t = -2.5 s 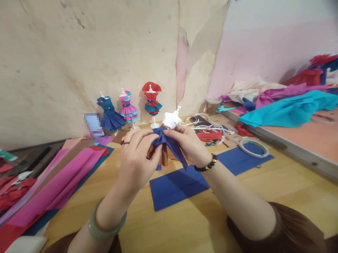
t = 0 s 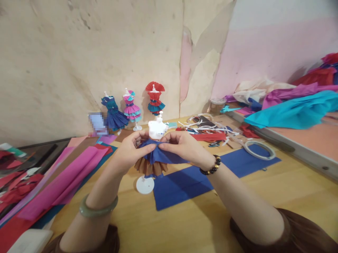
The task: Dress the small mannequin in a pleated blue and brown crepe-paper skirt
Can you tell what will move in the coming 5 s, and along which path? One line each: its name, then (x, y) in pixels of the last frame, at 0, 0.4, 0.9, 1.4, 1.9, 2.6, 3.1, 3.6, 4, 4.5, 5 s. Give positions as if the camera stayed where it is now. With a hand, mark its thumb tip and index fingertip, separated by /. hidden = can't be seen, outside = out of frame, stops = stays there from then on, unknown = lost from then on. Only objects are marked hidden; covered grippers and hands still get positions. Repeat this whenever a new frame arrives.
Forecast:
left hand: (159, 146)/(154, 137) (157, 145)/(152, 137) (156, 145)/(152, 137) (157, 149)/(153, 136) (156, 148)/(152, 137) (156, 142)/(153, 137) (156, 143)/(155, 137) (152, 146)/(155, 135) (153, 145)/(154, 133) (153, 142)/(154, 131) (154, 142)/(155, 132)
right hand: (158, 146)/(164, 147) (159, 146)/(159, 146) (158, 147)/(156, 146) (156, 146)/(160, 145) (157, 145)/(159, 144) (158, 145)/(159, 144) (156, 144)/(160, 145) (156, 145)/(159, 146) (156, 147)/(156, 145) (156, 146)/(157, 143) (158, 144)/(158, 142)

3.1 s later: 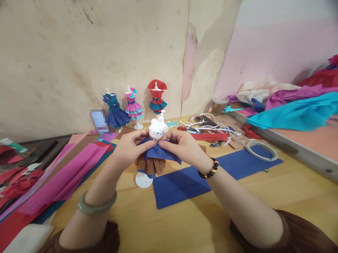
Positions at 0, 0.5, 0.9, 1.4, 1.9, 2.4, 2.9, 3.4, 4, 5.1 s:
small white mannequin with blue and brown skirt: (155, 145) (155, 145) (154, 144) (155, 143) (156, 143) (157, 144) (157, 146) (155, 143) (150, 143) (158, 201)
pleated blue crepe-paper piece: (160, 152) (160, 153) (159, 152) (159, 150) (160, 150) (160, 150) (161, 151) (159, 144) (157, 140) (168, 193)
left hand: (158, 142)/(157, 135) (154, 144)/(157, 133) (155, 143)/(156, 132) (155, 140)/(156, 129) (156, 140)/(157, 130) (159, 142)/(159, 132) (160, 138)/(161, 136) (158, 135)/(152, 131) (154, 132)/(147, 132) (163, 178)/(164, 177)
right hand: (158, 143)/(162, 144) (158, 143)/(161, 144) (158, 145)/(158, 143) (158, 144)/(159, 142) (160, 142)/(161, 140) (160, 143)/(164, 142) (159, 145)/(163, 142) (160, 142)/(164, 136) (160, 152)/(155, 154) (172, 176)/(169, 172)

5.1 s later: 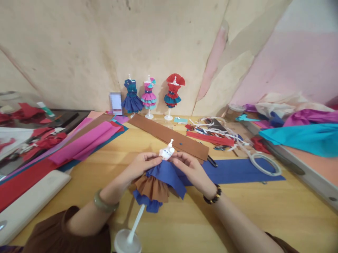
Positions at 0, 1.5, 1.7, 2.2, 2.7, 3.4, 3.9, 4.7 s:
small white mannequin with blue and brown skirt: (156, 177) (171, 164) stops
pleated blue crepe-paper piece: (166, 174) (181, 164) (179, 162) (180, 163) stops
left hand: (164, 159)/(165, 161) (183, 154)/(178, 146) (180, 151)/(176, 145) (183, 150)/(179, 146) (183, 159)/(180, 146) (183, 155)/(180, 146) (182, 155)/(181, 147) (183, 153)/(180, 143)
right hand: (172, 160)/(170, 158) (183, 152)/(182, 154) (183, 152)/(182, 156) (185, 154)/(183, 155) (181, 157)/(182, 156) (184, 154)/(183, 157) (185, 156)/(183, 155) (187, 156)/(185, 156)

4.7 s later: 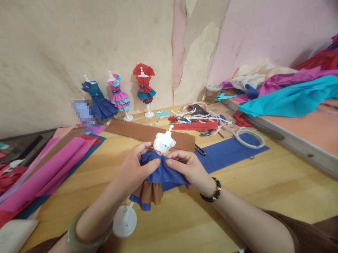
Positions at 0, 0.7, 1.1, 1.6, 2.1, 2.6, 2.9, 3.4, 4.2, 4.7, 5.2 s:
left hand: (162, 158)/(160, 145) (164, 161)/(163, 147) (166, 160)/(168, 149) (164, 157)/(165, 155) (163, 156)/(158, 141) (160, 161)/(160, 143) (161, 162)/(160, 144) (163, 161)/(160, 144) (161, 164)/(160, 141) stops

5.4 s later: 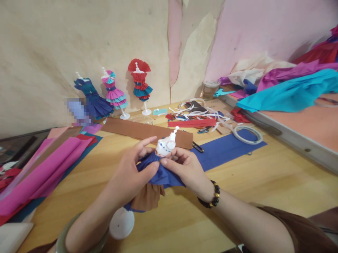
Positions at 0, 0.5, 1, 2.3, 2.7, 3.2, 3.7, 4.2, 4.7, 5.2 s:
pleated blue crepe-paper piece: (161, 176) (161, 173) (154, 163) (158, 171) (158, 170) (155, 167) (160, 172) (159, 173) (158, 174) (157, 175)
left hand: (160, 161)/(158, 138) (161, 155)/(154, 137) (158, 150)/(151, 136) (163, 159)/(154, 135) (159, 157)/(152, 135) (156, 153)/(152, 132) (161, 158)/(154, 135) (160, 159)/(153, 134) stops
right hand: (160, 161)/(164, 161) (160, 159)/(163, 159) (158, 172)/(151, 175) (159, 158)/(164, 154) (158, 162)/(161, 163) (160, 168)/(155, 167) (161, 163)/(160, 162) (161, 163)/(160, 163) (157, 168)/(163, 169) (157, 168)/(162, 166)

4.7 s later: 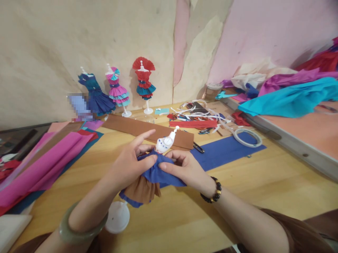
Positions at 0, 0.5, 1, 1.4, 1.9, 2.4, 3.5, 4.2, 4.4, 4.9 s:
pleated blue crepe-paper piece: (160, 171) (159, 173) (161, 173) (162, 173) (162, 174) (158, 170) (159, 172) (161, 171) (160, 170) (158, 158)
left hand: (161, 157)/(155, 131) (161, 159)/(156, 130) (159, 159)/(157, 132) (161, 160)/(157, 134) (165, 156)/(159, 134) (163, 152)/(147, 129) (163, 159)/(154, 132) (165, 158)/(154, 133) (162, 157)/(151, 133) (158, 148)/(146, 126)
right hand: (159, 165)/(164, 167) (159, 165)/(164, 164) (161, 162)/(161, 161) (162, 161)/(163, 162) (162, 160)/(163, 161) (161, 160)/(163, 161) (162, 160)/(162, 161) (163, 159)/(166, 161) (163, 159)/(164, 159) (171, 158)/(175, 139)

